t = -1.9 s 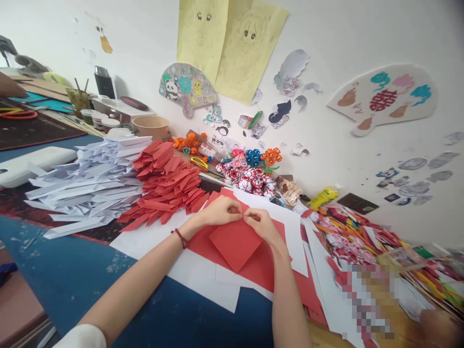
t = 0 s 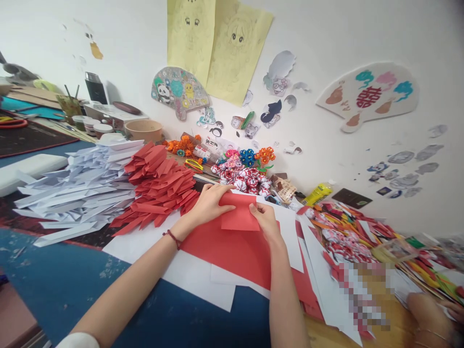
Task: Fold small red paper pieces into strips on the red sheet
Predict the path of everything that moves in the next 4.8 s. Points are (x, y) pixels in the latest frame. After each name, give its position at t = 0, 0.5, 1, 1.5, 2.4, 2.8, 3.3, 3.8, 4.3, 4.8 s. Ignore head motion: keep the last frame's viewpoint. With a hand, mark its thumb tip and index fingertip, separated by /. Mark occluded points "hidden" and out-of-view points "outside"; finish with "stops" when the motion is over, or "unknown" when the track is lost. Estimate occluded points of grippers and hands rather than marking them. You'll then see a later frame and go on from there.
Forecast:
small red paper piece: (239, 213) (238, 212) (238, 226) (235, 232) (239, 212) (239, 210) (234, 225) (242, 224) (224, 228) (227, 237)
left hand: (234, 206)/(236, 189) (229, 186)/(232, 195) (231, 199)/(237, 194) (233, 206)/(234, 207) (240, 205)/(244, 189) (237, 200)/(239, 195) (239, 205)/(238, 206) (237, 203)/(230, 209) (231, 199)/(226, 205) (236, 207)/(228, 212)
right hand: (250, 204)/(252, 215) (247, 203)/(245, 201) (243, 206)/(239, 207) (241, 209)/(238, 213) (248, 204)/(247, 198) (252, 202)/(253, 198) (244, 204)/(242, 206) (253, 201)/(252, 208) (240, 215)/(238, 218) (239, 216)/(240, 221)

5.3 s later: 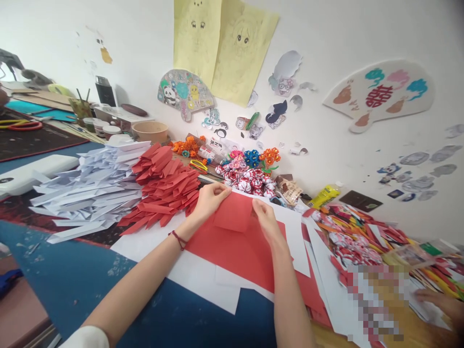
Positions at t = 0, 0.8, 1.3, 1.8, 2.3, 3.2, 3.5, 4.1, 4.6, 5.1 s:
small red paper piece: (234, 212) (239, 240) (249, 221) (249, 211) (249, 205) (242, 212) (241, 217) (240, 234) stops
left hand: (231, 189)/(227, 194) (237, 213)/(233, 219) (239, 200)/(238, 205) (244, 212)/(245, 195) (239, 208)/(239, 209) (238, 194)/(238, 197) (224, 193)/(227, 191) (237, 207)/(236, 207) stops
right hand: (253, 201)/(248, 206) (245, 211)/(245, 218) (260, 202)/(259, 209) (259, 202)/(261, 212) (265, 199)/(258, 205) (252, 210)/(247, 198) (249, 208)/(247, 205) (241, 214)/(239, 205) (243, 212)/(240, 213) (243, 211)/(240, 214)

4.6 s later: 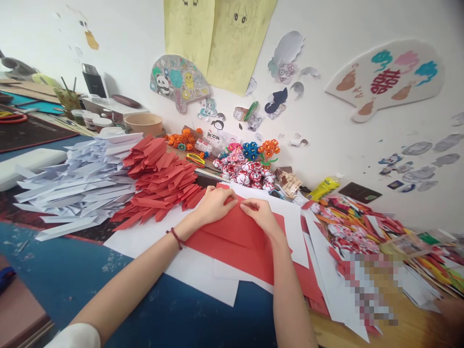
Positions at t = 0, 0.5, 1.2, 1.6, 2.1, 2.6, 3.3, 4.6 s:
small red paper piece: (235, 226) (236, 229) (233, 212) (232, 208) (235, 204) (233, 205) (233, 207) (243, 194)
left hand: (235, 200)/(235, 202) (238, 202)/(236, 203) (224, 195)/(221, 191) (219, 194)/(220, 188) (222, 194)/(219, 188) (221, 203)/(223, 193) (218, 207)/(220, 195) (233, 197)/(243, 190)
right hand: (241, 205)/(238, 206) (241, 205)/(238, 207) (250, 200)/(247, 202) (249, 201)/(248, 196) (251, 200)/(252, 196) (252, 201)/(254, 201) (252, 199)/(255, 197) (250, 192)/(246, 203)

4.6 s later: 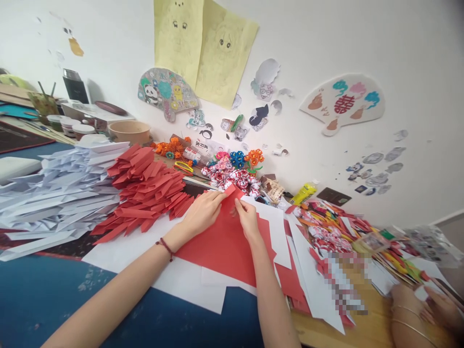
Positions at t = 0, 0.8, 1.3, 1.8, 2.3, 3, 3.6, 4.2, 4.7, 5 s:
small red paper piece: (230, 201) (230, 202) (228, 203) (228, 202) (228, 204) (227, 204) (227, 205) (228, 207) (227, 210) (226, 211)
left hand: (220, 204)/(229, 197) (224, 201)/(224, 201) (225, 201)/(222, 204) (226, 204)/(221, 206) (226, 205)/(220, 206) (227, 206)/(220, 207) (228, 211)/(219, 211) (228, 216)/(216, 216) unknown

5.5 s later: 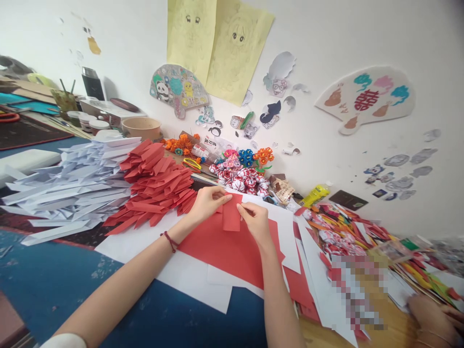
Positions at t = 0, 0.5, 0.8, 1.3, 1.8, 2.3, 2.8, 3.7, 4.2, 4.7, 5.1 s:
small red paper piece: (232, 213) (232, 212) (232, 212) (231, 212) (234, 214) (231, 221) (231, 219) (260, 207) (234, 218) (229, 222) (250, 206)
left hand: (232, 196)/(227, 201) (232, 194)/(227, 202) (230, 192)/(227, 199) (235, 198)/(219, 205) (237, 202)/(231, 209) (236, 207)/(231, 212) (229, 207)/(225, 212) (224, 201)/(223, 210) (234, 205)/(233, 206) (231, 208)/(230, 211) (224, 199)/(226, 203)
right hand: (240, 205)/(238, 215) (240, 206)/(241, 217) (239, 205)/(239, 215) (239, 206)/(238, 215) (246, 203)/(246, 210) (240, 204)/(238, 206) (240, 202)/(238, 205) (273, 200)/(272, 204) (245, 201)/(245, 208) (241, 203)/(242, 207) (266, 199)/(264, 205)

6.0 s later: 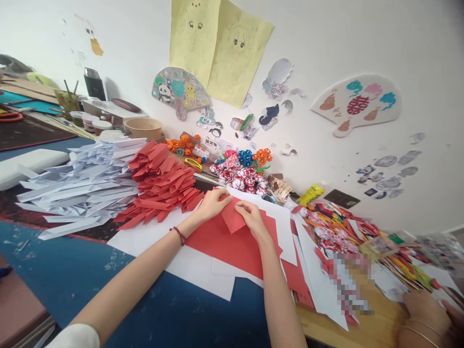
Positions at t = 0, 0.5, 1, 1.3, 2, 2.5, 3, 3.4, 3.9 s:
small red paper piece: (233, 216) (221, 197) (233, 202) (233, 210) (248, 205) (236, 210) (231, 206) (231, 203) (231, 200)
left hand: (232, 197)/(230, 202) (217, 180)/(217, 185) (229, 196)/(228, 193) (234, 204)/(234, 205) (225, 197)/(224, 202) (230, 196)/(223, 202) (225, 190)/(221, 198) (228, 192)/(221, 200) (233, 195)/(229, 202)
right hand: (237, 207)/(234, 209) (239, 214)/(238, 219) (244, 203)/(242, 205) (239, 207)/(238, 209) (262, 200)/(260, 202) (244, 206)/(241, 210) (245, 214)/(244, 220) (240, 204)/(241, 193) (234, 207)/(236, 194)

